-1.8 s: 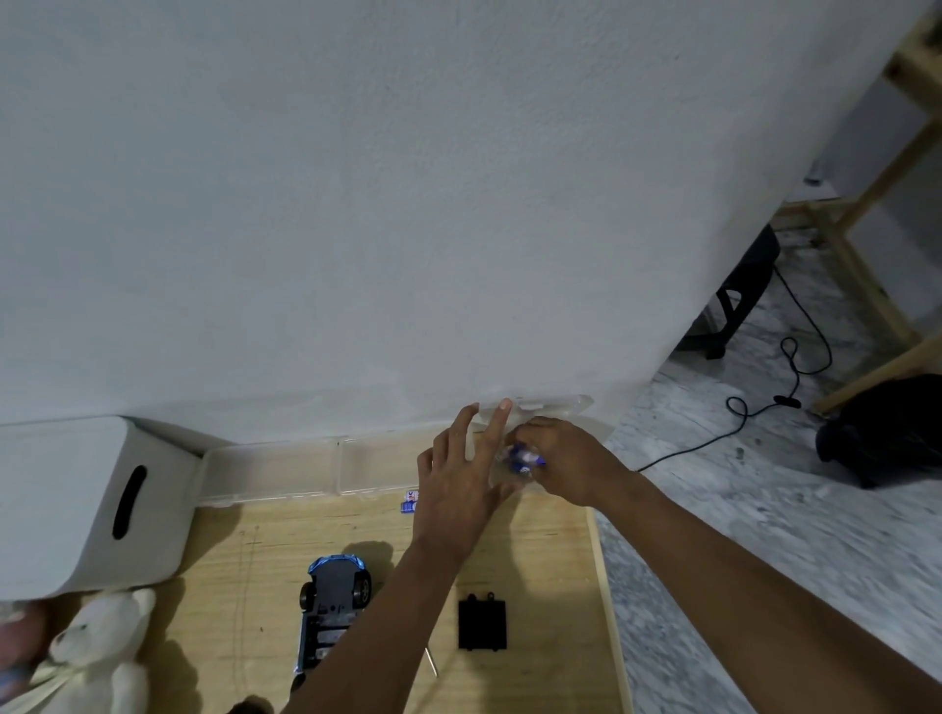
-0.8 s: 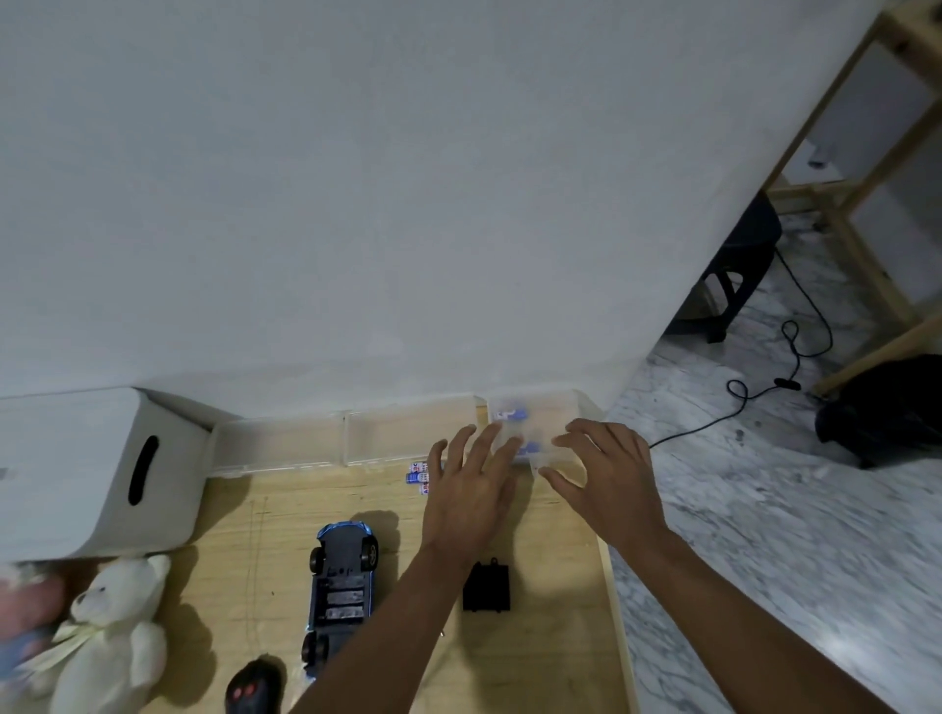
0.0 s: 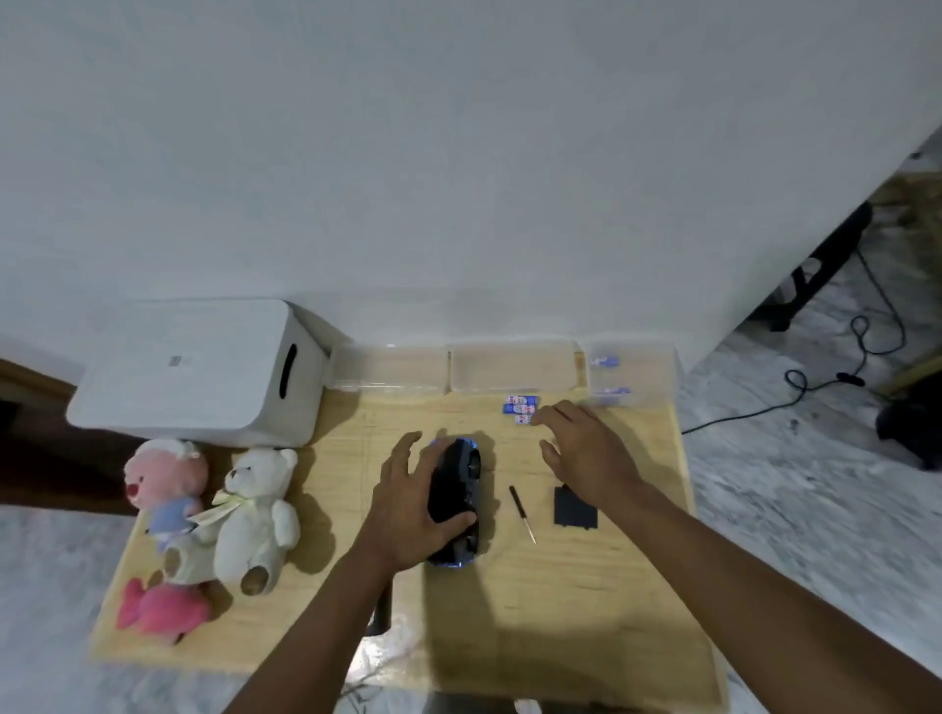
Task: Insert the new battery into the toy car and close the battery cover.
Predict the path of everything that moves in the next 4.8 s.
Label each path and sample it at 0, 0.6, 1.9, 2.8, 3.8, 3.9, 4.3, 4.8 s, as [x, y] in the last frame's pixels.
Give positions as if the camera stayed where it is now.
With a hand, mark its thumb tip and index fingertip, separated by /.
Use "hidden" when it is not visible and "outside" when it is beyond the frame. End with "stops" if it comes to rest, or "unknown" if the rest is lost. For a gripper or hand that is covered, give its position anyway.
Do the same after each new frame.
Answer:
blue toy car: [455, 501] [449, 499] [441, 471] [439, 473] [448, 469] [445, 470] stops
blue and white battery: [523, 420] [528, 433] hidden hidden [448, 453] [444, 454] stops
blue and white battery: [520, 409] [520, 409] hidden hidden [506, 472] [503, 468] [495, 452] [482, 440]
left hand: [473, 519]/[451, 438] [455, 544]/[455, 445] [449, 512]/[441, 420] [449, 513]/[440, 422] [461, 507]/[446, 412] [456, 507]/[441, 411] [449, 511]/[435, 414] [450, 507]/[431, 413]
right hand: [550, 447]/[536, 423] [542, 447]/[540, 435] [532, 427]/[538, 429] [531, 439]/[526, 422] [463, 454]/[469, 456] [466, 451]/[466, 455] [477, 450]/[471, 432] [452, 438]/[447, 441]

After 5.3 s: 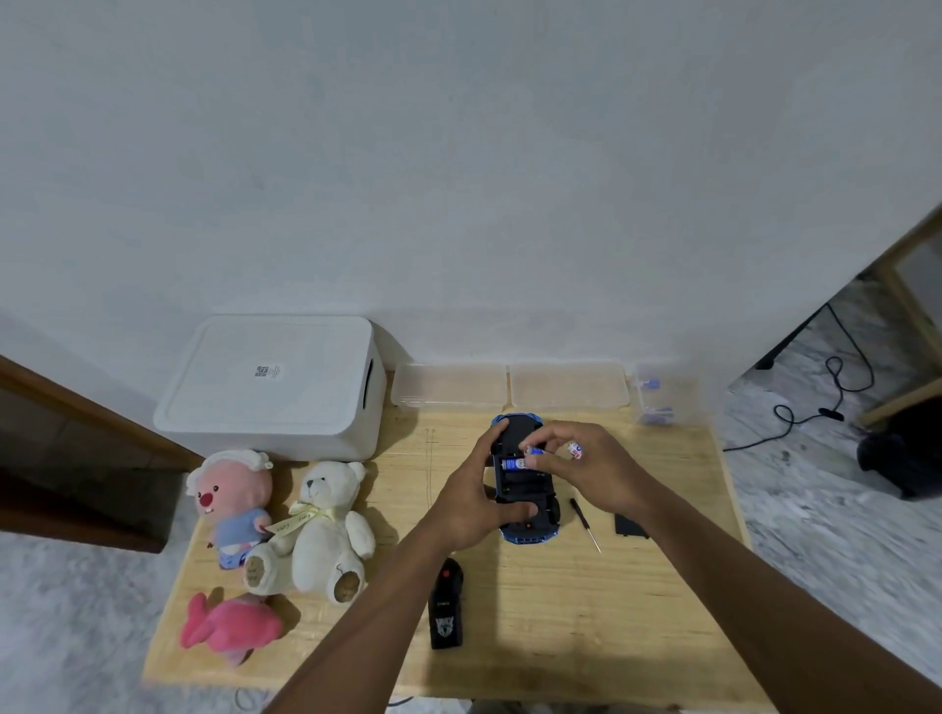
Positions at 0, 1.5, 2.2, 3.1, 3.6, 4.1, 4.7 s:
blue toy car: [524, 480] [522, 492] [530, 488] [525, 489] [524, 490] [549, 497] [562, 510]
black battery cover: [629, 526] [629, 526] [629, 526] [629, 526] [629, 526] [639, 519] [642, 499]
blue and white battery: [518, 464] hidden hidden [520, 474] [523, 475] [549, 482] [560, 496]
blue and white battery: [536, 453] [520, 474] [519, 471] [519, 486] [524, 487] [550, 496] [561, 508]
blue and white battery: [574, 449] hidden hidden [543, 484] [525, 501] [550, 508] [563, 521]
left hand: [532, 510]/[507, 423] [530, 522]/[507, 435] [534, 519]/[518, 427] [531, 528]/[512, 436] [532, 532]/[510, 436] [555, 538]/[540, 442] [564, 553]/[553, 457]
right hand: [525, 460]/[523, 452] [520, 483]/[505, 458] [522, 489]/[512, 481] [537, 478]/[549, 463] [541, 498]/[543, 503] [640, 526]/[641, 492] [631, 523]/[637, 487]

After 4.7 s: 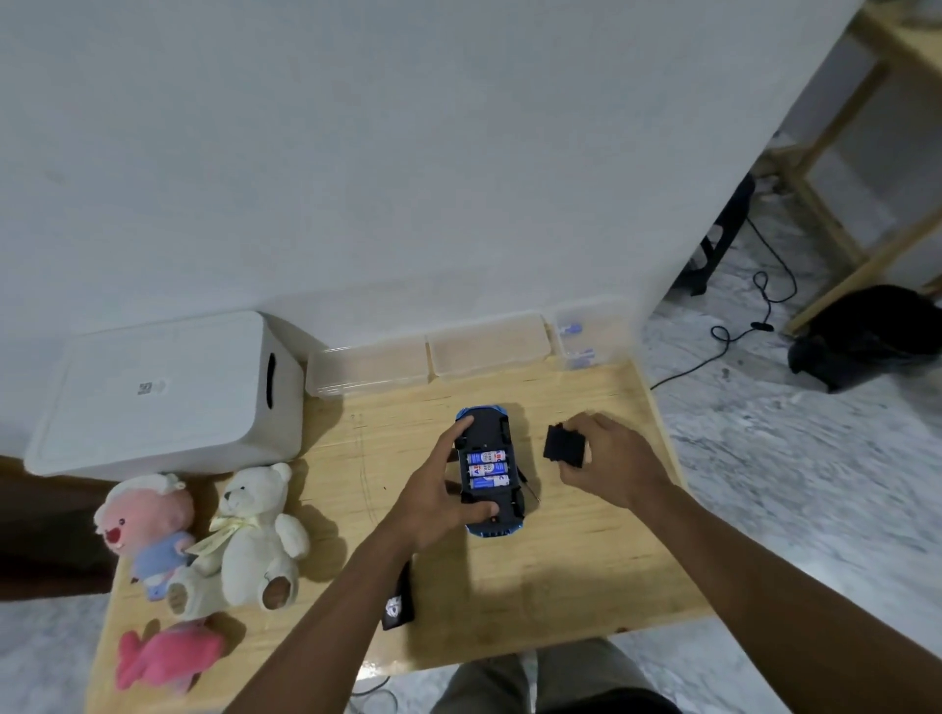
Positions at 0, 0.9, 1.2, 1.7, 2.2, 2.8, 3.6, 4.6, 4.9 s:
blue toy car: [489, 471] [471, 481] [473, 483] [462, 481] [456, 480] [460, 466] [459, 472] [448, 480] [436, 471]
black battery cover: [564, 445] [462, 487] [465, 491] [455, 489] [449, 485] [450, 474] [448, 481] [432, 496] [417, 486]
small screwdriver: [515, 478] [515, 478] [515, 478] [515, 478] [520, 466] [488, 407] [459, 419] [441, 423] [428, 409]
left hand: [495, 512]/[474, 421] [477, 523]/[453, 426] [483, 525]/[456, 427] [470, 525]/[447, 430] [464, 521]/[438, 429] [468, 508]/[442, 412] [468, 511]/[441, 418] [456, 520]/[430, 420] [445, 511]/[417, 413]
right hand: [562, 469]/[566, 433] [477, 489]/[466, 454] [476, 475]/[473, 454] [527, 430]/[527, 431] [527, 470]/[524, 469] [493, 406]/[492, 401] [471, 414]/[451, 394] [442, 414]/[443, 407] [437, 406]/[431, 398]

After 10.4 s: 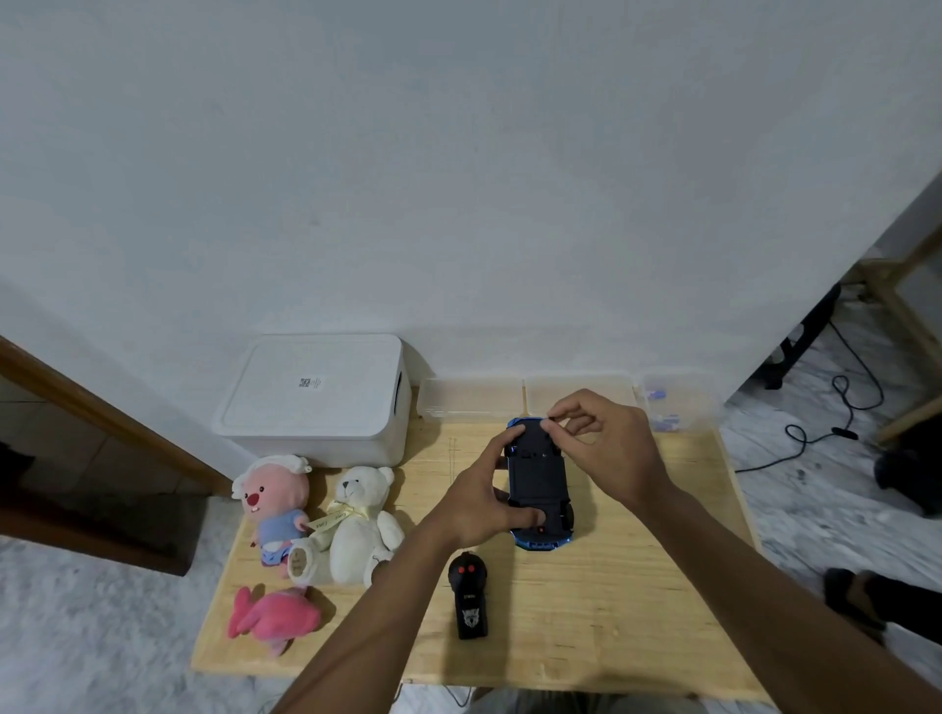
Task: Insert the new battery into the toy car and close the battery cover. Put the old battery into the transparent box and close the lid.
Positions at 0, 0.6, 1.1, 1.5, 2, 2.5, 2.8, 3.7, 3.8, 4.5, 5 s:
blue toy car: [537, 483] [537, 480] [533, 479] [530, 472] [537, 465] [543, 478] [544, 483] [575, 537] stops
small screwdriver: [548, 423] [543, 418] [541, 419] [552, 436] [567, 459] [581, 483] [590, 498] hidden hidden hidden hidden
left hand: [542, 517]/[526, 429] [539, 513]/[523, 426] [535, 512]/[521, 424] [532, 505]/[516, 418] [518, 458]/[509, 408] [531, 462]/[510, 412] [529, 469]/[531, 432] [568, 537]/[560, 488] [563, 534]/[556, 493] [513, 477]/[500, 445] [463, 423]/[421, 378]
right hand: [549, 426]/[551, 418] [547, 423]/[540, 411] [544, 425]/[539, 409] [576, 424]/[556, 416] [541, 477]/[537, 427] [539, 481]/[545, 443] [554, 491]/[555, 443] [586, 541]/[596, 512] [587, 542]/[597, 510] [589, 485]/[592, 455] [508, 418]/[499, 385]

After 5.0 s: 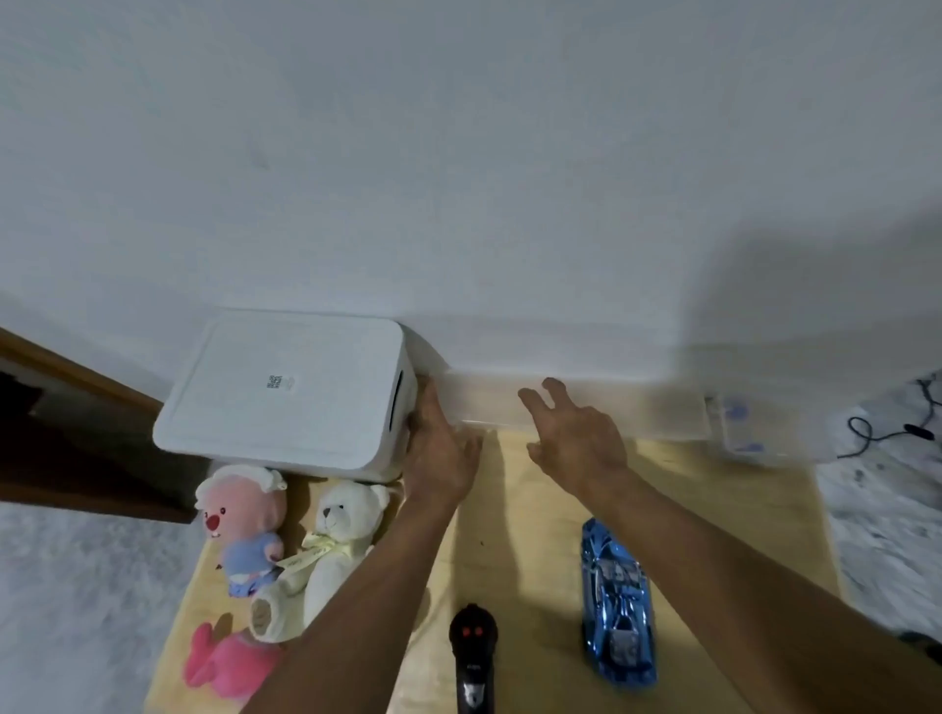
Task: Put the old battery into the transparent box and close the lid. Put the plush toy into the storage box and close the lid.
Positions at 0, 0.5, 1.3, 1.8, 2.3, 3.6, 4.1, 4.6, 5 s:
small screwdriver: hidden hidden [554, 403] [513, 407] [509, 420] hidden hidden hidden hidden
long transparent box lid: [493, 400] [494, 390] [510, 360] [507, 361] [497, 365] [452, 418] stops
white storage box lid: [281, 384] [281, 384] [281, 384] [281, 384] [281, 384] [281, 384] [283, 383] [282, 383] [256, 367]
left hand: [480, 436]/[428, 375] [481, 421]/[423, 366] [490, 410]/[437, 344] [493, 409]/[434, 349] [491, 411]/[434, 351] [331, 316]/[339, 283] [266, 411]/[234, 339] [266, 409]/[247, 351] [247, 395]/[218, 331]
right hand: [538, 438]/[530, 392] [534, 405]/[547, 387] [554, 422]/[543, 400] [514, 410]/[520, 406] [536, 394]/[539, 357] [456, 363]/[451, 327] [309, 410]/[352, 349] [305, 401]/[354, 349] [271, 399]/[315, 329]

